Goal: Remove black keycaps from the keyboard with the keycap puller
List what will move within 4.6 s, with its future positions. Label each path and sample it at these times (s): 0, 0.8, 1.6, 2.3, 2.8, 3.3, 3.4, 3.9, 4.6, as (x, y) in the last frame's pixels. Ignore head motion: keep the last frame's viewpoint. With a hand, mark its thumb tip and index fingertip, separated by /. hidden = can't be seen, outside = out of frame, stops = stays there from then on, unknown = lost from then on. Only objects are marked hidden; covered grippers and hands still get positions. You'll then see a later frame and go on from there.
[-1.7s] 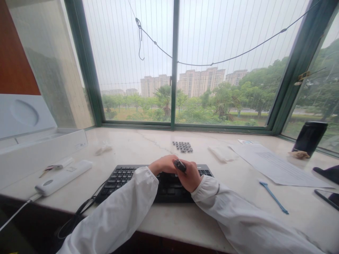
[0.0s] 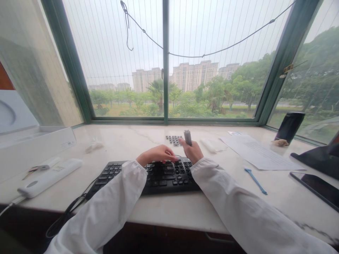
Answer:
dark keycap puller: (188, 139) (187, 139) (193, 135) (187, 142) (185, 143) (185, 143) (185, 143) (185, 143) (195, 137)
black keycap: hidden (178, 146) (169, 146) (166, 143) (166, 139) (166, 139) (166, 138) (166, 139) hidden
left hand: (178, 159)/(175, 162) (178, 145)/(178, 143) (172, 150)/(171, 144) (168, 148)/(166, 143) (166, 143)/(166, 139) (167, 143)/(166, 139) (167, 143)/(166, 139) (167, 143)/(166, 139) (179, 147)/(177, 145)
right hand: (179, 139)/(183, 149) (176, 144)/(183, 148) (187, 136)/(186, 142) (191, 142)/(190, 145) (191, 143)/(191, 146) (190, 144)/(190, 147) (190, 144)/(190, 147) (190, 145)/(190, 148) (193, 135)/(193, 141)

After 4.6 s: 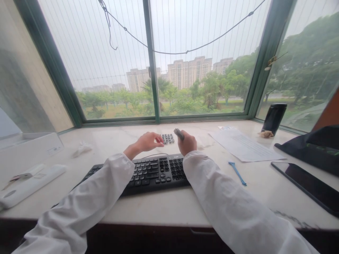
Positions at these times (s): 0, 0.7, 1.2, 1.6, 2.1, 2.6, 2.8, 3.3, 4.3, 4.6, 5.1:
dark keycap puller: (180, 135) (184, 137) (181, 138) (182, 137) (189, 137) (182, 150) (181, 151) (181, 152) (181, 153) (179, 153) (175, 165)
left hand: (164, 145)/(163, 144) (167, 154)/(167, 156) (167, 158)/(165, 161) (162, 184)/(168, 177) (168, 183)/(169, 178) stops
right hand: (178, 133)/(178, 139) (177, 127)/(179, 142) (176, 126)/(178, 139) (172, 131)/(179, 143) (178, 132)/(186, 144) (171, 147)/(179, 160) (170, 147)/(178, 160) (170, 146)/(178, 160) (170, 148)/(177, 162) (168, 148)/(176, 163) (161, 162)/(168, 176)

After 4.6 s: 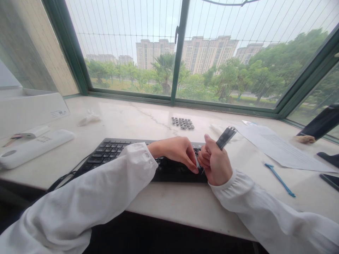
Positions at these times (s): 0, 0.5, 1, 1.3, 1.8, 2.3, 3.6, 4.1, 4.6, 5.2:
dark keycap puller: (221, 143) (219, 158) (231, 158) (240, 158) (207, 134) (207, 133) (204, 132) stops
black keycap: hidden hidden hidden hidden (193, 138) (193, 135) (177, 125) stops
left hand: (199, 173)/(195, 168) (198, 174)/(194, 169) (196, 173)/(194, 169) (202, 168)/(196, 164) (195, 138)/(190, 138) (196, 139)/(193, 135) (177, 128)/(176, 127) stops
right hand: (205, 134)/(212, 154) (197, 150)/(202, 169) unknown

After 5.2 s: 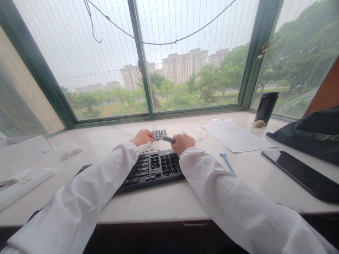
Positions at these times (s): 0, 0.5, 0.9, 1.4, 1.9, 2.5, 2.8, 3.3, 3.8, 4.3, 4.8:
dark keycap puller: (169, 140) (183, 127) (177, 133) (165, 144) (167, 146) (168, 146) (166, 147) (162, 144) (153, 156) (163, 155) (162, 143)
black keycap: (153, 172) (153, 172) (153, 172) hidden hidden hidden hidden hidden hidden hidden (155, 148)
left hand: (154, 140)/(153, 139) (159, 138)/(157, 141) (163, 151)/(162, 157) (150, 176)/(155, 170) (152, 174)/(155, 170) (152, 174)/(155, 169) (152, 174)/(155, 169) (152, 174)/(154, 170) (151, 173)/(151, 171) (151, 170)/(154, 168) (150, 147)/(153, 146)
right hand: (172, 141)/(174, 143) (176, 119)/(175, 133) (173, 122)/(172, 138) (155, 138)/(163, 152) (158, 138)/(164, 153) (157, 140)/(163, 155) (155, 140)/(162, 155) (151, 141)/(160, 154) (138, 156)/(146, 168) (146, 149)/(156, 161) (154, 145)/(161, 150)

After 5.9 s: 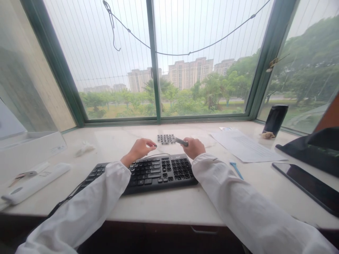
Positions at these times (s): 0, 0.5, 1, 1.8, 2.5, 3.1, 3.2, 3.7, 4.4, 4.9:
dark keycap puller: (183, 143) (181, 145) (180, 145) (180, 145) (180, 145) (190, 135) (194, 133) (181, 148) (175, 153) (172, 170)
left hand: (157, 148)/(156, 147) (158, 143)/(157, 143) (158, 144)/(157, 141) (158, 143)/(159, 142) (159, 142)/(158, 141) (168, 157)/(165, 157) (168, 171)/(166, 168) (166, 181)/(166, 179) stops
right hand: (183, 143)/(183, 146) (183, 146)/(183, 148) (183, 146)/(182, 148) (183, 147)/(182, 148) (183, 147)/(183, 148) (187, 134)/(187, 143) (188, 131)/(188, 141) (170, 143)/(176, 156) (165, 149)/(169, 164) (158, 167)/(164, 178)

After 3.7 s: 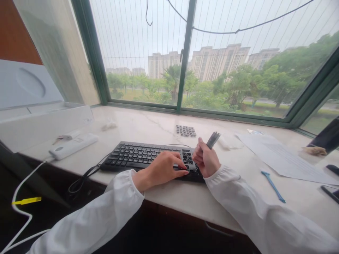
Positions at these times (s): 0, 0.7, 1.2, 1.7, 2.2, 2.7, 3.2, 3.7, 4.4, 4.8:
dark keycap puller: (210, 143) (205, 147) (200, 164) (205, 141) (194, 146) (198, 140) (206, 135) (203, 137) stops
black keycap: hidden hidden hidden hidden (181, 153) (178, 141) (177, 131) stops
left hand: (189, 173)/(188, 171) (188, 173)/(188, 171) (189, 173)/(187, 172) (186, 167)/(185, 162) (183, 158)/(181, 153) (181, 142)/(179, 141) (179, 133)/(178, 133) stops
right hand: (198, 135)/(202, 150) (194, 141)/(195, 157) (185, 158)/(189, 169) (193, 141)/(195, 151) (185, 153)/(187, 157) (191, 142)/(194, 149) (201, 138)/(199, 141) (199, 140)/(198, 143) stops

